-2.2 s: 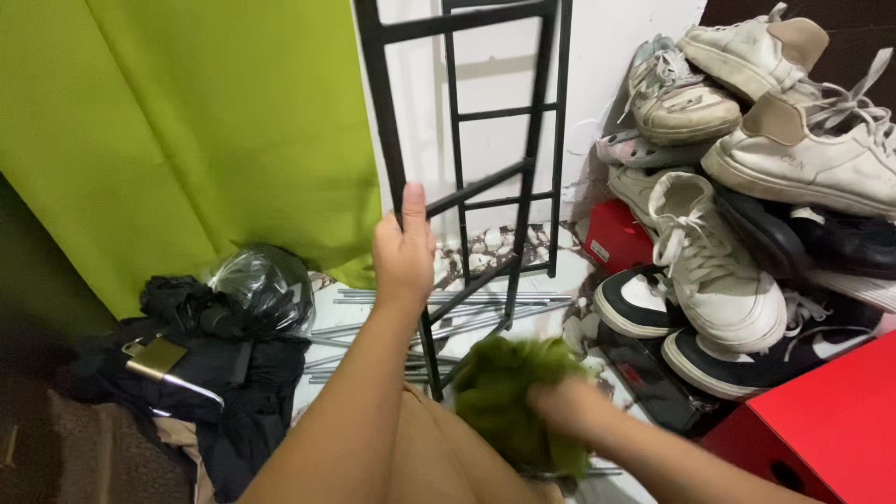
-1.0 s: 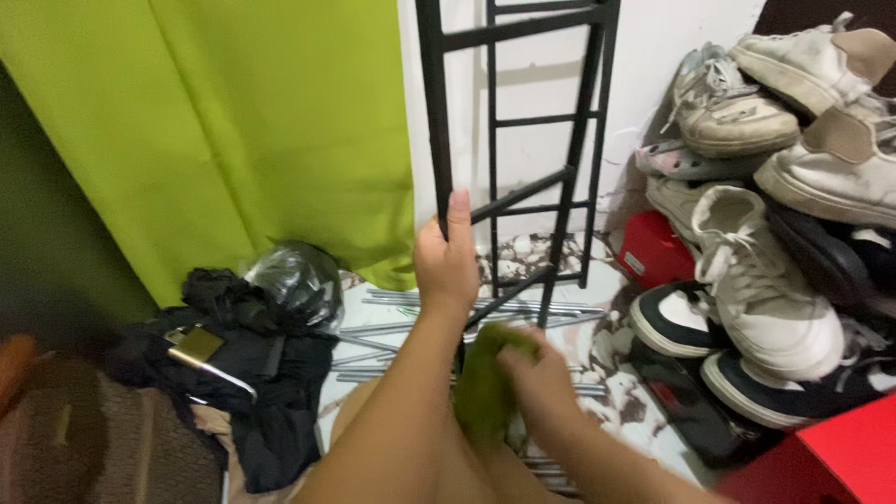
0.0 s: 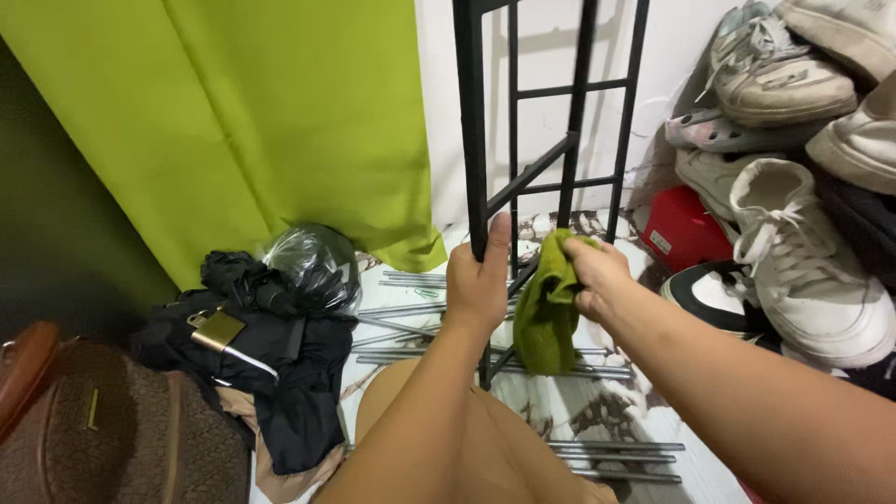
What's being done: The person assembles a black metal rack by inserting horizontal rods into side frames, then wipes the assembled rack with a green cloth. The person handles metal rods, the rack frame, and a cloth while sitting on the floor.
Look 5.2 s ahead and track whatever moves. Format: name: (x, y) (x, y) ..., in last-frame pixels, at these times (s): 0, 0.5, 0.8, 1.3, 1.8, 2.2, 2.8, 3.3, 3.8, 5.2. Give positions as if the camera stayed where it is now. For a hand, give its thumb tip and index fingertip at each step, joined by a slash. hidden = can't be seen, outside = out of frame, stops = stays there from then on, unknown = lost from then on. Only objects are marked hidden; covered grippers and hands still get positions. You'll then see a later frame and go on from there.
black arched rack side frame: (529, 175) (534, 178) (534, 180) (548, 178) (542, 186) (542, 185) (519, 89) (543, 48) (580, 21) outside
green cloth: (546, 308) (546, 309) (540, 299) (559, 313) (549, 289) (560, 279) (570, 311) (555, 324) (527, 373) (582, 318)
left hand: (501, 218)/(497, 275) (507, 226)/(500, 283) (507, 226)/(504, 281) (510, 223)/(503, 277) (519, 228)/(510, 282) (489, 271)/(481, 278) (490, 219)/(521, 244) (507, 256)/(515, 298) (515, 247)/(521, 289) (530, 256)/(522, 308)
right hand: (562, 237)/(562, 234) (558, 232)/(565, 225) (566, 230)/(568, 220) (590, 256)/(582, 248) (573, 234)/(573, 227) (587, 220)/(581, 200) (593, 267)/(594, 260) (588, 296)/(572, 293) (533, 328)/(515, 325) (611, 266)/(625, 249)

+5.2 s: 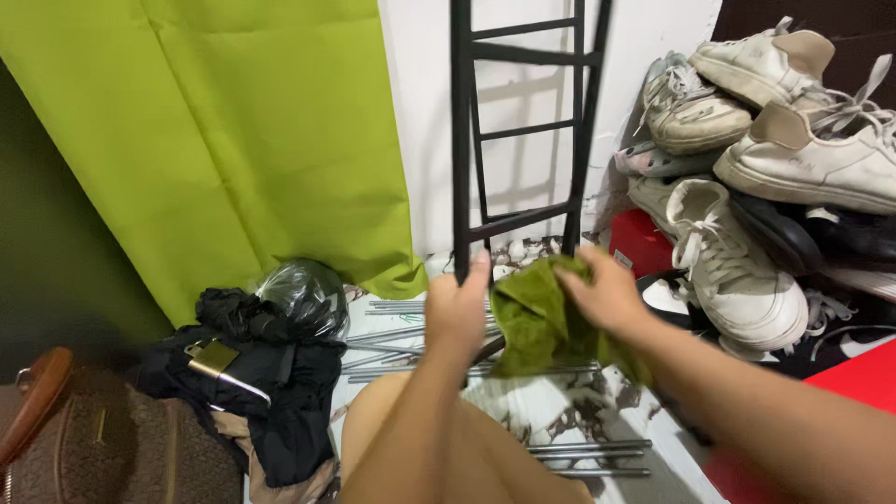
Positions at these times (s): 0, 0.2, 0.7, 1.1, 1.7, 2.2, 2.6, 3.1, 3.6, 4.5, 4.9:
black arched rack side frame: (532, 57) (507, 80) (442, 148) (456, 168) (486, 184) (451, 205) (474, 209) (471, 227) (434, 199) (532, 80) (505, 93)
green cloth: (540, 315) (561, 292) (564, 343) (567, 366) (473, 278) (513, 309) (555, 275) (522, 185) (489, 183) outside outside
left hand: (483, 260)/(481, 304) (465, 261)/(461, 297) (499, 105)/(463, 116) (371, 88)/(401, 153) (350, 139)/(403, 143) (388, 132)/(431, 163) (388, 67)/(390, 82) (399, 51)/(444, 101) outside outside outside
right hand: (559, 268)/(572, 254) (577, 237)/(570, 219) (569, 338)/(575, 287) (576, 313)/(562, 262) (443, 247)/(441, 179) (488, 231)/(462, 203) (514, 223)/(481, 197) (537, 94)/(524, 66) (452, 24)/outside outside outside

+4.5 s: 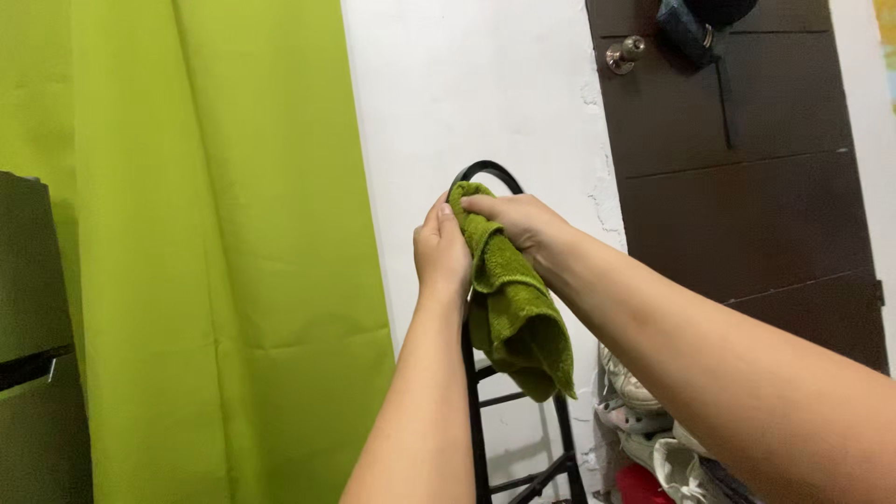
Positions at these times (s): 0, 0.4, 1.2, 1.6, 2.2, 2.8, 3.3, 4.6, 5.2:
black arched rack side frame: (493, 371) (480, 379) (496, 367) (495, 363) (473, 373) (505, 387) (505, 469) (466, 364) (472, 352)
green cloth: (512, 301) (506, 308) (534, 256) (546, 272) (528, 361) (478, 335) (488, 344) (512, 342) (522, 339)
left hand: (442, 203)/(459, 189) (447, 210)/(459, 196) (459, 200)/(473, 186) (440, 201)/(463, 186) (429, 212)/(443, 216) (428, 216)/(453, 228) (421, 220)/(430, 227) (405, 223)/(425, 244) (414, 221)/(429, 238)
right hand: (465, 198)/(459, 220) (472, 193)/(467, 220) (500, 166)/(487, 180) (513, 192)/(513, 206) (501, 225)/(494, 250) (464, 232)/(461, 205) (459, 236)/(453, 218) (499, 244)/(496, 230) (507, 247)/(501, 234)

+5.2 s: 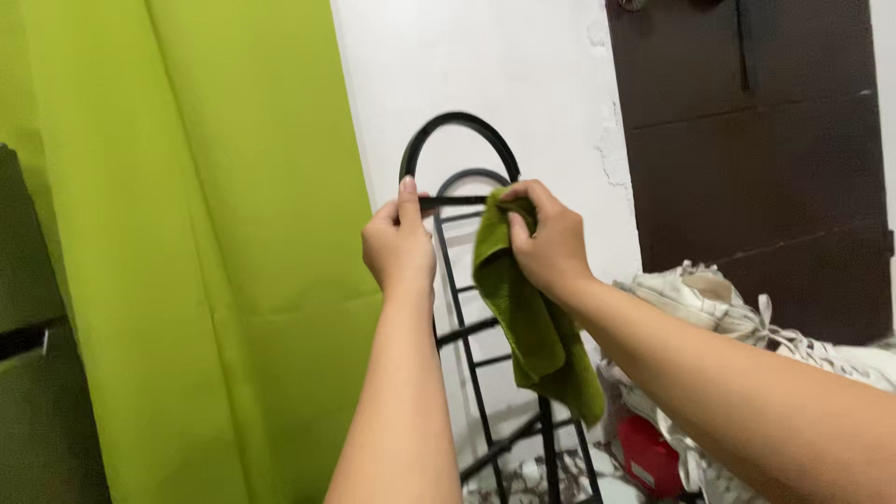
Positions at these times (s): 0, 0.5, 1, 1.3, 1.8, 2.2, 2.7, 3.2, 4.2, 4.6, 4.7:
black arched rack side frame: (476, 328) (471, 440) (497, 303) (503, 308) (472, 308) (469, 317) (478, 319) (488, 425) (517, 405) (512, 410) (510, 412)
green cloth: (532, 315) (514, 412) (483, 428) (489, 427) (503, 452) (506, 403) (520, 407) (543, 423) outside outside outside
left hand: (411, 179)/(429, 198) (426, 303)/(441, 300) (439, 322)/(450, 316) (436, 321)/(449, 323) (426, 323)/(438, 319) (424, 319)/(445, 321) (436, 320)/(455, 319) (420, 315)/(441, 314) (442, 368)/(461, 412) (440, 364)/(458, 407) (435, 364)/(451, 408)
right hand: (518, 211)/(512, 196) (503, 311)/(508, 293) (462, 317)/(453, 316) (458, 314)/(453, 321) (487, 331)/(475, 338) (499, 304)/(490, 312) (519, 293)/(509, 304) (535, 332)/(519, 344) (512, 415)/(505, 424) (519, 417)/(508, 427) (546, 417)/(531, 423)

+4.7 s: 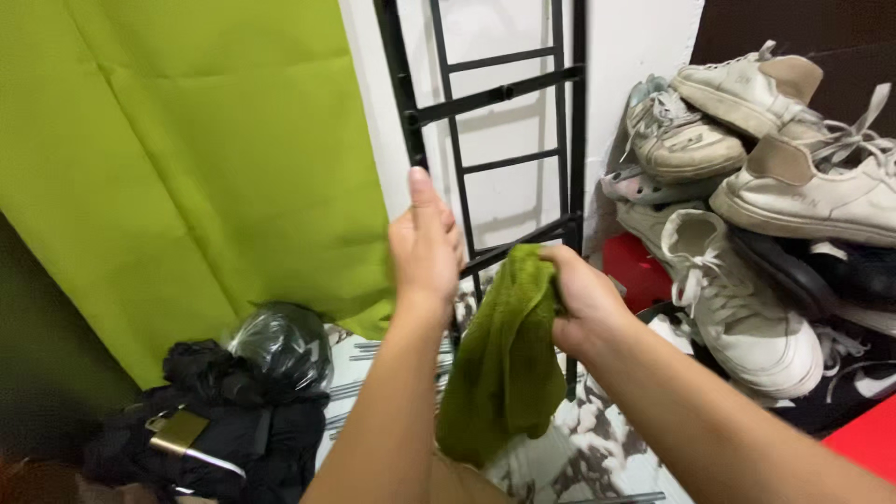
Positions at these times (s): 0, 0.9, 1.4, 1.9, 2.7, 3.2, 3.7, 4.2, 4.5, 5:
green cloth: (504, 353) (538, 345) (558, 378) (491, 405) (514, 397) (535, 390) (525, 388) (567, 355) (579, 309) (580, 305)
left hand: (415, 172)/(436, 233) (405, 180)/(427, 242) (421, 180)/(436, 232) (464, 250)/(481, 283) (459, 247)/(452, 289) (465, 246)/(459, 289) (463, 243)/(458, 285) (467, 244)/(457, 287) (473, 244)/(459, 287) (452, 236)/(445, 252)
right hand: (554, 251)/(534, 255) (560, 229)/(548, 238) (578, 309)/(565, 311) (490, 374)/(487, 372) (510, 339)/(509, 347) (531, 318)/(526, 327) (546, 320)/(544, 329) (564, 270)/(565, 265) (568, 235)/(566, 224) (573, 227)/(571, 224)

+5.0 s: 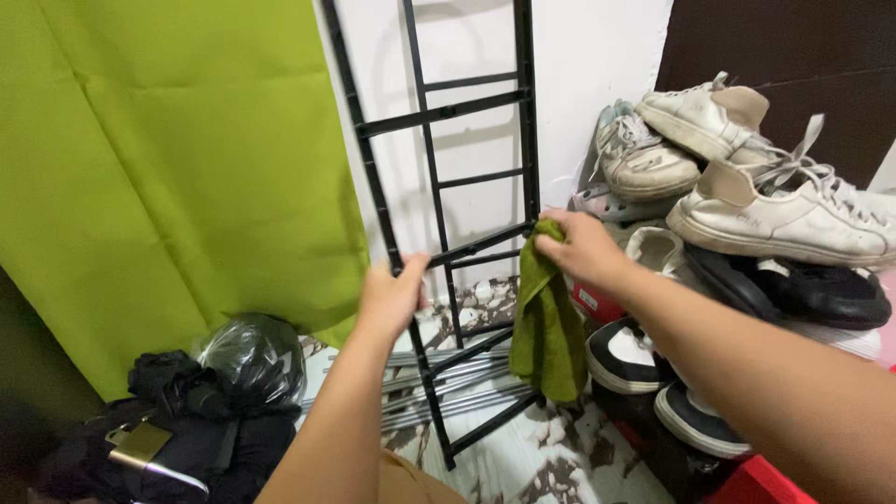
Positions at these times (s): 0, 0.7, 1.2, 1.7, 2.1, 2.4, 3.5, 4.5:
black arched rack side frame: (475, 245) (462, 259) (461, 264) (457, 265) (460, 271) (463, 271) (487, 274) (462, 265)
green cloth: (547, 315) (550, 302) (539, 322) (540, 268) (553, 274) (559, 203) (388, 163) (462, 242)
left hand: (422, 248)/(415, 263) (383, 161)/(392, 186) (378, 164)/(389, 194) (383, 162)/(392, 195) (385, 167)/(394, 199) (383, 162)/(392, 198) (365, 32)/(384, 16) (347, 50)/(409, 77)
right hand: (540, 239)/(538, 236) (539, 199)/(535, 209) (534, 225)/(524, 231) (538, 157)/(531, 172) (543, 133)/(536, 146) (560, 56)/(552, 81) outside (363, 101)/(368, 68)

